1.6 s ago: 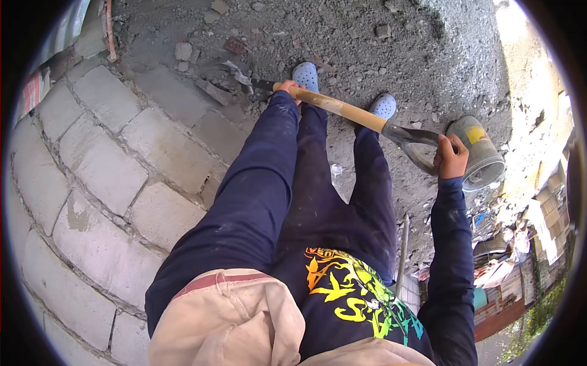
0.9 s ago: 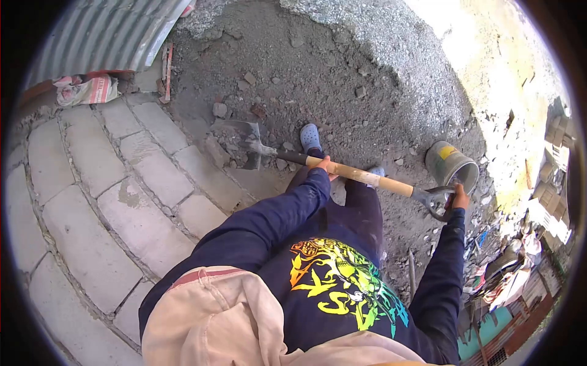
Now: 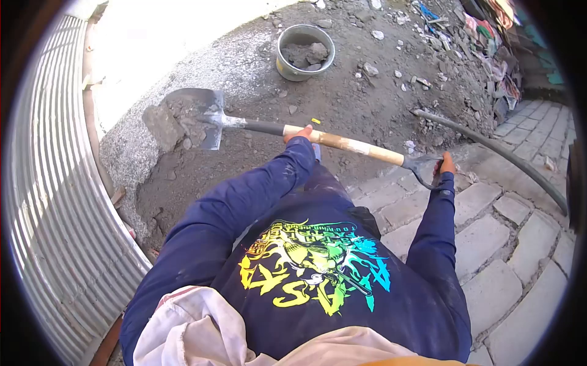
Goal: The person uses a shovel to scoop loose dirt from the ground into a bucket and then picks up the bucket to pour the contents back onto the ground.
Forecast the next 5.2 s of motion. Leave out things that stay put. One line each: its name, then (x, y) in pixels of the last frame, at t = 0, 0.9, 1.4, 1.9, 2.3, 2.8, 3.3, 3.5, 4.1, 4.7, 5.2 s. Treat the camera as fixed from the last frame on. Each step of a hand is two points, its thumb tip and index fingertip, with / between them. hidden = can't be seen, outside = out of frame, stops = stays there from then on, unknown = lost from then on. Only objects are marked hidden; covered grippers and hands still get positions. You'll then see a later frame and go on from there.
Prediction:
shovel with wooden shaft and black D-grip: (316, 137) (312, 56) (288, 102) (299, 137) (246, 122) (137, 195) (144, 215) (134, 218) (117, 218) (116, 239) (114, 250)
large gray concrete chunk: (162, 127) (259, 69) (304, 53) (304, 53) (304, 53) (304, 53) (304, 53) hidden hidden hidden hidden
left hand: (308, 125)/(304, 130) (198, 194)/(198, 192) (217, 237)/(218, 236) (169, 206)/(172, 204) (238, 253)/(240, 253) (247, 293)/(245, 294) outside outside outside outside outside
right hand: (444, 151)/(439, 160) (359, 31)/(401, 31) unknown

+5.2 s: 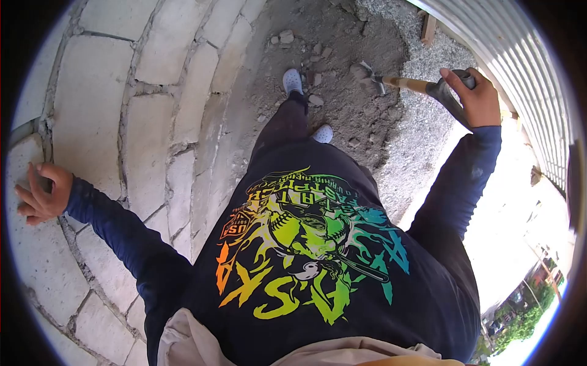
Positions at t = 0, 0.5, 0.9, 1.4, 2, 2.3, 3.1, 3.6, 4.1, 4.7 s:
shovel with wooden shaft and black D-grip: (411, 84) (405, 58) outside (291, 24) (301, 10) (286, 21) (340, 1) (311, 56) (346, 29) (315, 88)
left hand: (36, 166)/(33, 164) (325, 83)/(326, 45) (352, 6)/outside (310, 39)/(306, 31) (322, 31)/(320, 29) (303, 34)/(300, 32) (360, 25)/(360, 22) (326, 70)/(326, 68) (362, 54)/(363, 51) (322, 96)/(323, 93)
right hand: (442, 76)/(457, 86) (493, 83)/(504, 94) outside (281, 23)/(294, 16) outside (273, 25)/(287, 20) outside (303, 56)/(319, 61) (338, 9)/(362, 22) (297, 107)/(314, 114)

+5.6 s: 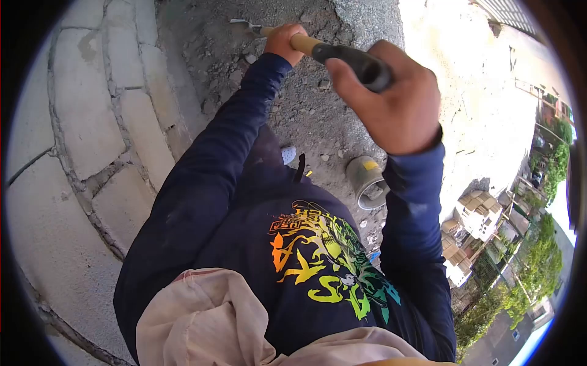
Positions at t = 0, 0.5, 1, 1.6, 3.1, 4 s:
shovel with wooden shaft and black D-grip: (303, 43) (280, 63) (357, 102) (392, 205) (368, 246) (363, 252)
left hand: (303, 49)/(303, 43) (284, 69)/(283, 66) (297, 108)/(302, 85) (242, 134)/(235, 123) (278, 125)/(277, 116) (363, 257)/(378, 252)
right hand: (330, 76)/(350, 76) (298, 98)/(319, 95) (408, 196)/(424, 208) (405, 213)/(407, 215) (367, 269)/(360, 270) (347, 230)/(358, 216)

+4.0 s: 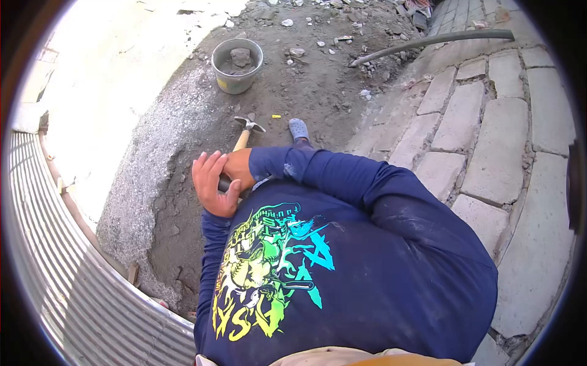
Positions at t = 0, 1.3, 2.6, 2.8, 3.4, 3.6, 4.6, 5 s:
shovel with wooden shaft and black D-grip: (241, 144) (276, 66) (291, 60) (261, 71) (252, 95) (252, 97) (247, 100) (257, 93)
left hand: (232, 177)/(216, 160) (290, 63)/(274, 69) (284, 54)/(275, 57) (242, 63)/(247, 63) (244, 215)/(244, 220) (248, 208)/(247, 212) (294, 151)/(293, 137) (270, 90)/(256, 75)
right hand: (231, 195)/(221, 174) (331, 68)/(333, 69) (317, 56)/(274, 22) (280, 74)/(250, 49) (280, 64)/(277, 55) (282, 58)/(281, 49) (249, 104)/(251, 87) (250, 126)/(242, 120)

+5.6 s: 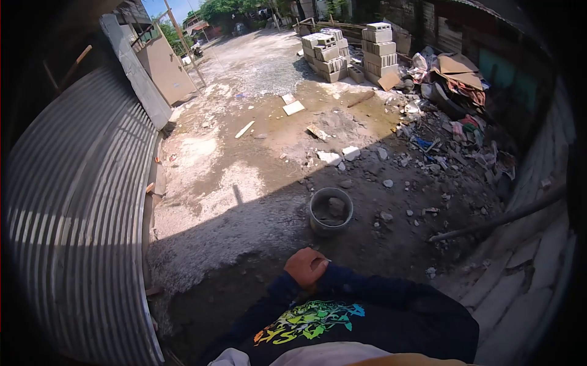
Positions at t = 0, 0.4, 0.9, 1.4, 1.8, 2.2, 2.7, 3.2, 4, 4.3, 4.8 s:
shovel with wooden shaft and black D-grip: (327, 259) (327, 262) (321, 263) (315, 266) (273, 281) (289, 265) (294, 255) (277, 262) (265, 265) stops
left hand: (326, 265)/(323, 258) (326, 267)/(322, 263) (317, 272)/(314, 266) (316, 278)/(315, 271) (271, 274)/(266, 272) (264, 339)/(261, 340) (269, 325)/(269, 325) (261, 323)/(259, 322) (257, 334)/(256, 334) (256, 336)/(257, 336) (259, 338)/(259, 338)
right hand: (307, 286)/(305, 279) (299, 289)/(297, 282) (292, 295)/(289, 288) (292, 299)/(290, 293) (277, 299)/(275, 290) (296, 255)/(301, 240) (301, 231)/(305, 220) (279, 252)/(279, 240) (260, 246)/(263, 239) (260, 253)/(262, 247) (262, 250)/(263, 241)

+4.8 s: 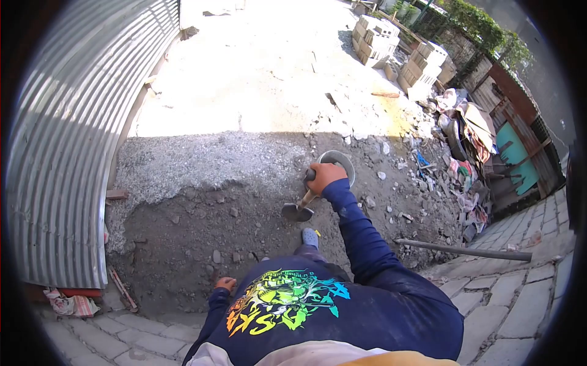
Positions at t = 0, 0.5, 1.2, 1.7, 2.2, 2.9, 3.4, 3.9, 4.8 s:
shovel with wooden shaft and black D-grip: (306, 199) (307, 201) (327, 190) (345, 186) (338, 190) (331, 202) (339, 198) (343, 195) (344, 193)
right hand: (312, 181)/(313, 172) (310, 184)/(313, 177) (323, 167)/(325, 163) (343, 162)/(344, 158) (331, 162)/(330, 160) (312, 173)/(313, 172) (326, 174)/(324, 171) (333, 172)/(332, 169) (334, 170)/(334, 167)

